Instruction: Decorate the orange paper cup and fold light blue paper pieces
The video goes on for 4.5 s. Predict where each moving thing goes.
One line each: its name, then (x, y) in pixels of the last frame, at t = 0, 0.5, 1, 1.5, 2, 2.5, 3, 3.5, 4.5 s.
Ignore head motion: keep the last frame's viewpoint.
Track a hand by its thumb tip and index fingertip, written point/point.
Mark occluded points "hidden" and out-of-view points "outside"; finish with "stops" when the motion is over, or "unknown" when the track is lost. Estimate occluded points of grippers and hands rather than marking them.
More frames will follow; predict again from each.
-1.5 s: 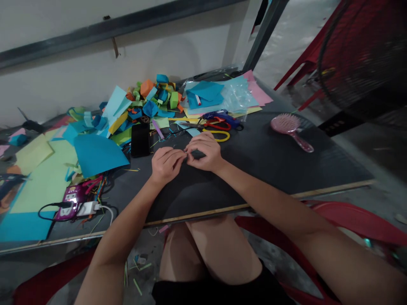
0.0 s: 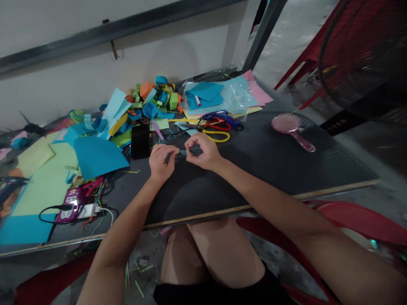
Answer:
light blue origami paper: (182, 152) (178, 149) (162, 143) (178, 153) (176, 152) (181, 148) (178, 145) (182, 142) (173, 147)
left hand: (175, 150)/(177, 152) (167, 145)/(168, 148) (148, 140)/(150, 141) (170, 145)/(168, 142) (167, 145)/(169, 142) (184, 157)/(174, 136) (171, 149)/(168, 134) (181, 153)/(173, 136) (168, 150)/(167, 147)
right hand: (190, 151)/(190, 149) (193, 151)/(193, 147) (191, 149)/(190, 141) (182, 155)/(179, 150) (182, 158)/(179, 155) (186, 150)/(183, 149) (185, 147)/(185, 148) (185, 147)/(187, 148) (180, 159)/(178, 139)

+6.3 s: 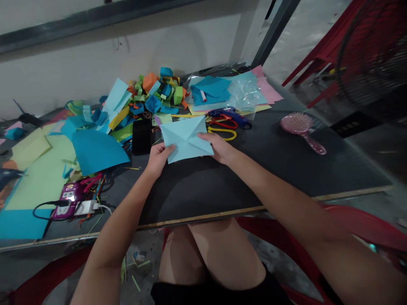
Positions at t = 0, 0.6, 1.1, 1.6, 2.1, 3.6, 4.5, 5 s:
light blue origami paper: (186, 140) (187, 142) (187, 141) (185, 141) (187, 154) (185, 151) (187, 160) (186, 160)
left hand: (178, 145)/(175, 150) (177, 145)/(175, 148) (176, 145)/(175, 144) (173, 144)/(173, 144) (174, 149)/(172, 148) (177, 141)/(174, 151) (184, 148)/(182, 146) (184, 148)/(182, 146)
right hand: (195, 135)/(196, 140) (196, 134)/(200, 142) (196, 133)/(204, 143) (193, 141)/(194, 144) (199, 149)/(196, 149) (187, 149)/(194, 150) (189, 144)/(195, 151) (190, 141)/(191, 148)

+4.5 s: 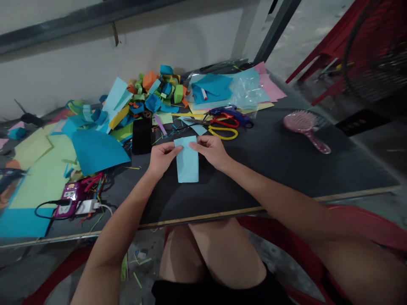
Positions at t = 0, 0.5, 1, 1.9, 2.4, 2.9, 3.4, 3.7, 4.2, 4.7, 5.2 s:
light blue origami paper: (187, 159) (186, 160) (183, 156) (171, 147) (174, 143) (175, 152) (178, 154) (178, 154) (179, 146) (178, 144) (180, 147)
left hand: (184, 148)/(182, 146) (183, 148)/(182, 145) (180, 145)/(178, 143) (164, 137)/(161, 135) (166, 149)/(167, 131) (176, 144)/(176, 147) (180, 145)/(180, 148) (175, 141)/(175, 151) (177, 143)/(175, 154) (176, 142)/(171, 155) (180, 145)/(174, 157)
right hand: (189, 144)/(195, 151) (190, 141)/(191, 148) (184, 151)/(190, 156) (182, 165)/(190, 167) (188, 147)/(192, 154) (186, 153)/(187, 147) (184, 155)/(194, 158) (183, 156)/(196, 160) (183, 155)/(194, 166) (182, 163)/(186, 164) (184, 153)/(185, 150)

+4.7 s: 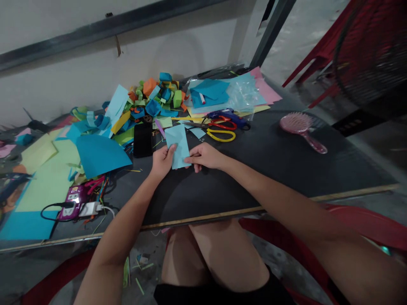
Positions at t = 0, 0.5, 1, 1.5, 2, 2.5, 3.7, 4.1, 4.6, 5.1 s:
light blue origami paper: (178, 147) (179, 149) (180, 149) (183, 158) (183, 159) (182, 152) stops
left hand: (176, 145)/(171, 157) (179, 148)/(174, 159) (180, 149)/(180, 153) (180, 150)/(182, 151) (173, 156)/(181, 155) (179, 151)/(179, 143) (177, 145)/(177, 153) stops
right hand: (182, 165)/(186, 166) (183, 155)/(185, 153) (185, 151)/(184, 149) (190, 149)/(186, 148) (190, 149)/(188, 152) (183, 153)/(189, 159) (182, 156)/(189, 159) (182, 153)/(189, 159) (182, 156)/(189, 160) (183, 157)/(189, 160)

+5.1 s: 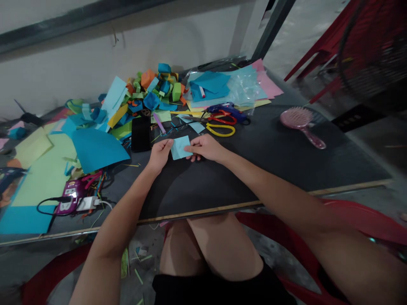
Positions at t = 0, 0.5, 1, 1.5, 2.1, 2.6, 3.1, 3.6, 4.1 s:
light blue origami paper: (181, 147) (181, 148) (185, 157) (182, 157) (183, 160) (182, 149) (183, 135) stops
left hand: (175, 139)/(173, 149) (174, 139)/(173, 148) (180, 147)/(182, 152) (177, 146)/(181, 149) (181, 149)/(181, 149) (181, 146)/(177, 153) (184, 145)/(181, 152) (178, 141)/(176, 150) (181, 142)/(178, 153)
right hand: (181, 151)/(187, 155) (180, 152)/(188, 156) (183, 146)/(188, 155) (183, 149)/(183, 154) (184, 152)/(184, 157) (184, 143)/(183, 147) (190, 133)/(188, 139) (185, 141)/(188, 146) (185, 141)/(191, 149)

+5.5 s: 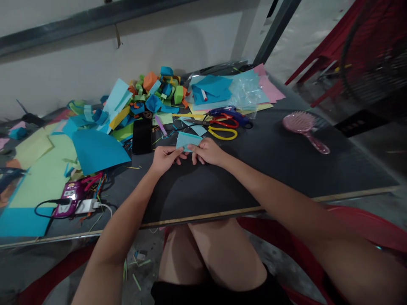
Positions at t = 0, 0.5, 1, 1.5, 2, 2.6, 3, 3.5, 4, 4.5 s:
left hand: (185, 148)/(186, 154) (188, 152)/(186, 161) (190, 154)/(188, 160) (191, 157)/(188, 160) (187, 151)/(184, 158) (182, 144)/(180, 155) (182, 145)/(180, 156) (182, 145)/(180, 158) (190, 155)/(186, 149) (191, 157)/(187, 144)
right hand: (184, 147)/(193, 164) (193, 141)/(192, 162) (196, 140)/(201, 158) (199, 138)/(204, 156) (199, 137)/(204, 156) (196, 136)/(200, 143) (195, 136)/(202, 144) (195, 135)/(199, 142) (192, 139)/(194, 147) (189, 154)/(184, 139)

